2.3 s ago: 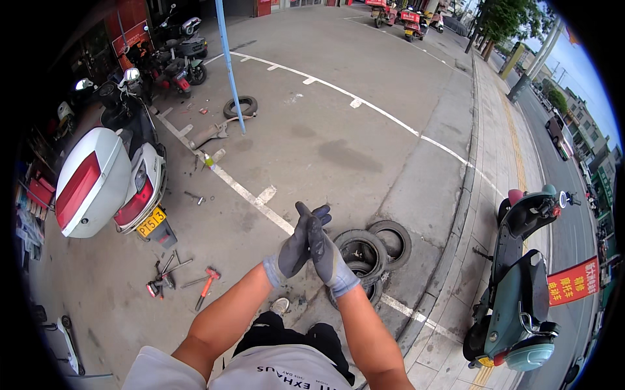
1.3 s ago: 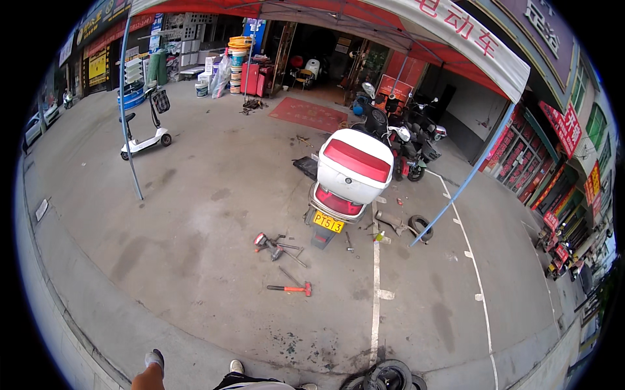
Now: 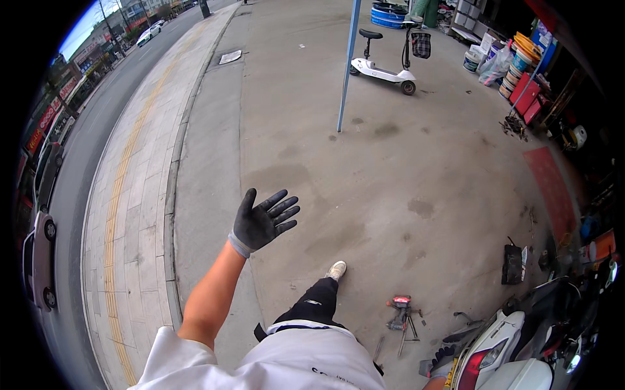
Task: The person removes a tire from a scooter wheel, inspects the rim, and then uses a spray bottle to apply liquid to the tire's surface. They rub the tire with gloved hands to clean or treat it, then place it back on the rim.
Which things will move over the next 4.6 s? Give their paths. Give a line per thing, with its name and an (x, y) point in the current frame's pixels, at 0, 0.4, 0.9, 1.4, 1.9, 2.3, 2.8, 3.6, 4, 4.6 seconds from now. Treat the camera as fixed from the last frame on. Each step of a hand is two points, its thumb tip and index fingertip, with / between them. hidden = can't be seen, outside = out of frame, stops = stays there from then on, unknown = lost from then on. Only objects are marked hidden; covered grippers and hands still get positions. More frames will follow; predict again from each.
left hand: (258, 188)/(290, 192) (429, 143)/(438, 141) (514, 133)/(517, 123) (535, 131)/(540, 125) (553, 136)/(558, 133) (575, 149)/(575, 153) (551, 161)/(550, 163) (571, 180)/(572, 180) (572, 201)/(572, 200) (588, 236)/(587, 235)
right hand: (453, 353)/(443, 352) (462, 339)/(449, 342) (469, 303)/(455, 306) (559, 182)/(565, 176) (570, 164)/(573, 161) (566, 152)/(567, 152) (571, 224)/(569, 229) (587, 221)/(586, 223) (557, 221)/(556, 219) (572, 212)/(569, 211)

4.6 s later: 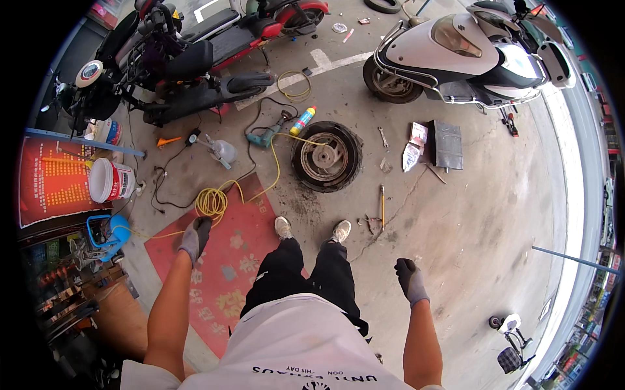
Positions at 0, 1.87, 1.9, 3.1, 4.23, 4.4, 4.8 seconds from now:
left hand: (206, 220)/(210, 223) (210, 204)/(212, 211) (209, 202)/(212, 210) (211, 231)/(215, 232) (204, 220)/(206, 226) (211, 211)/(212, 217) (208, 220)/(216, 222)
right hand: (400, 262)/(398, 263) (423, 248)/(418, 254) (425, 248)/(420, 254) (423, 262)/(423, 260) (426, 257)/(422, 263) (431, 255)/(426, 262) (420, 255)/(419, 259)

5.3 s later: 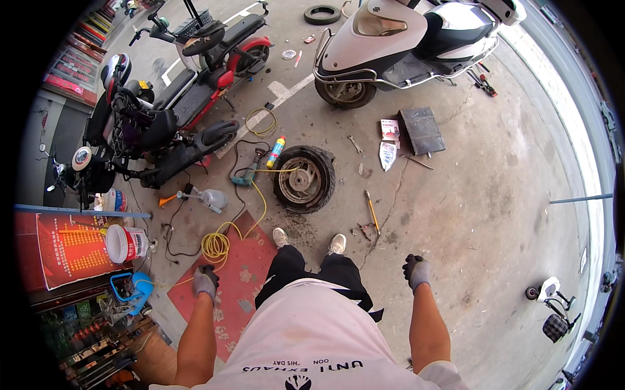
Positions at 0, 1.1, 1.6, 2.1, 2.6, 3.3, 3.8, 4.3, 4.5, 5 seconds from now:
scooter wheel with black tire: (303, 179) (303, 179) (303, 179) (303, 179) (300, 187) (261, 214) (265, 229) (271, 220) (271, 218) (272, 215)
left hand: (206, 267)/(212, 267) (215, 279)/(221, 280) (232, 261)/(234, 263) (269, 190)/(273, 187) (270, 182)/(271, 179) (244, 222)/(240, 219) (257, 248)/(252, 245) (255, 239)/(255, 236) (253, 237)/(253, 234) (243, 231)/(249, 225)
right hand: (409, 255)/(407, 258) (405, 261)/(403, 265) (377, 237)/(378, 243) (346, 190)/(347, 190) (328, 169)/(332, 169) (274, 216)/(268, 211) (265, 197)/(260, 193) (272, 187)/(268, 184) (274, 183)/(270, 181) (277, 175)/(275, 173)

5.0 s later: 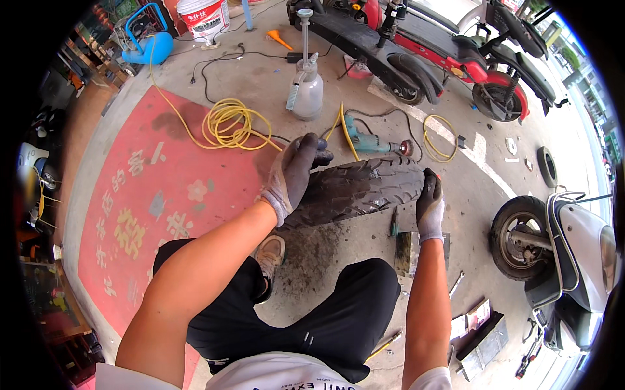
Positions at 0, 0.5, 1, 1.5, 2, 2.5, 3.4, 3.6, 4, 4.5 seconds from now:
scooter wheel with black tire: (356, 191) (330, 161) (310, 153) (292, 167) (296, 186) (299, 200) (266, 175) (263, 173) (265, 165) (271, 158)
left hand: (308, 136)/(321, 147) (302, 112)/(306, 118) (274, 102)/(273, 109) (245, 117)/(257, 130) (235, 147)/(244, 143) (240, 159)/(247, 155) (207, 119)/(221, 128) (202, 119)/(219, 131) (208, 115)/(223, 127) (224, 123)/(239, 129)
right hand: (431, 177)/(426, 171) (413, 144)/(412, 149) (399, 153)/(396, 141) (400, 198)/(392, 192) (397, 206)/(389, 201) (393, 215)/(386, 209) (365, 202)/(358, 196) (360, 201)/(356, 198) (357, 201)/(326, 177) (340, 132)/(310, 128)

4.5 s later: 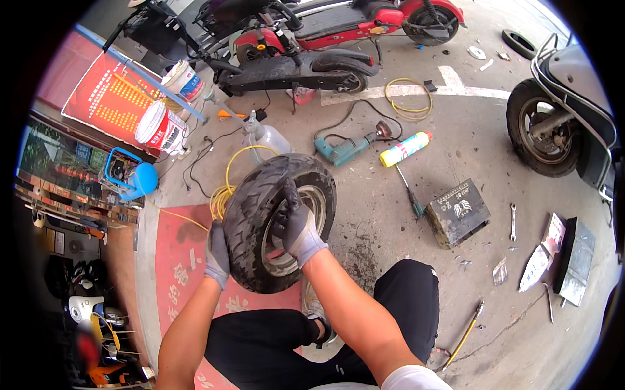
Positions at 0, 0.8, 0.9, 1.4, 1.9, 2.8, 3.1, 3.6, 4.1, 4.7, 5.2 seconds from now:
scooter wheel with black tire: (277, 222) (318, 209) (336, 205) (329, 210) (324, 228) (296, 273) (296, 272) (314, 239) (334, 226) (323, 235) (325, 234)
translucent pump spray bottle: (267, 139) (267, 139) (267, 139) (267, 139) (267, 139) (283, 164) (291, 162) (295, 94) (454, 177) (412, 235) (425, 233)
left hand: (216, 219)/(232, 216) (298, 217)/(292, 213) (307, 207)/(303, 207) (286, 209)/(288, 202) (287, 214)/(286, 209) (310, 238)/(305, 223) (312, 230)/(309, 226) (312, 224)/(307, 225) (302, 218)/(296, 210) (297, 221)/(297, 220) (297, 219)/(297, 220)
right hand: (296, 177)/(277, 187) (326, 182)/(324, 180) (339, 199)/(348, 196) (392, 171)/(391, 166) (296, 172)/(298, 151) (266, 162)/(285, 163) (274, 143)/(283, 153) (275, 42)/(285, 61) (454, 112)/(444, 120) (425, 201)/(423, 217) (432, 193)/(434, 210)

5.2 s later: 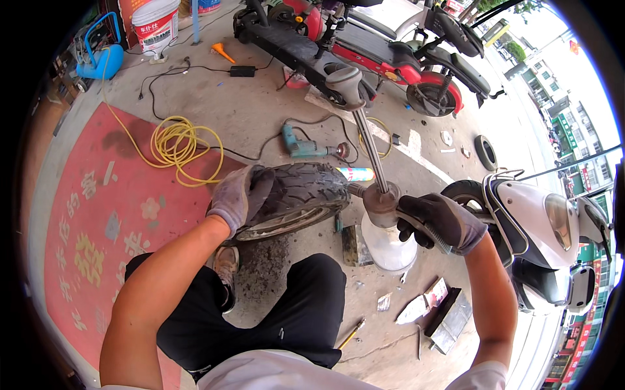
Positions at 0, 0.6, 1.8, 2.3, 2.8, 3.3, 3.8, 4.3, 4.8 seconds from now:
scooter wheel with black tire: (286, 201) (287, 199) (291, 202) (287, 201) (288, 202) (288, 201) (285, 200) (264, 196) (234, 220)
translucent pump spray bottle: (388, 234) (389, 234) (393, 238) (387, 239) (387, 238) (387, 235) (400, 235) (360, 174) (259, 110)
left hand: (270, 175)/(263, 176) (267, 174)/(262, 172) (260, 177)/(257, 175) (258, 175)/(253, 176) (258, 176)/(254, 175) (258, 176)/(255, 174) (244, 171)/(245, 170) (215, 179)/(221, 171) (201, 221)/(205, 200)
right hand: (409, 209)/(399, 222) (411, 212)/(403, 227) (412, 215)/(408, 238) (409, 213)/(406, 239) (404, 212)/(403, 238) (403, 211)/(402, 236) (427, 206)/(414, 232) (375, 144)/(370, 171) (284, 85)/(276, 100)

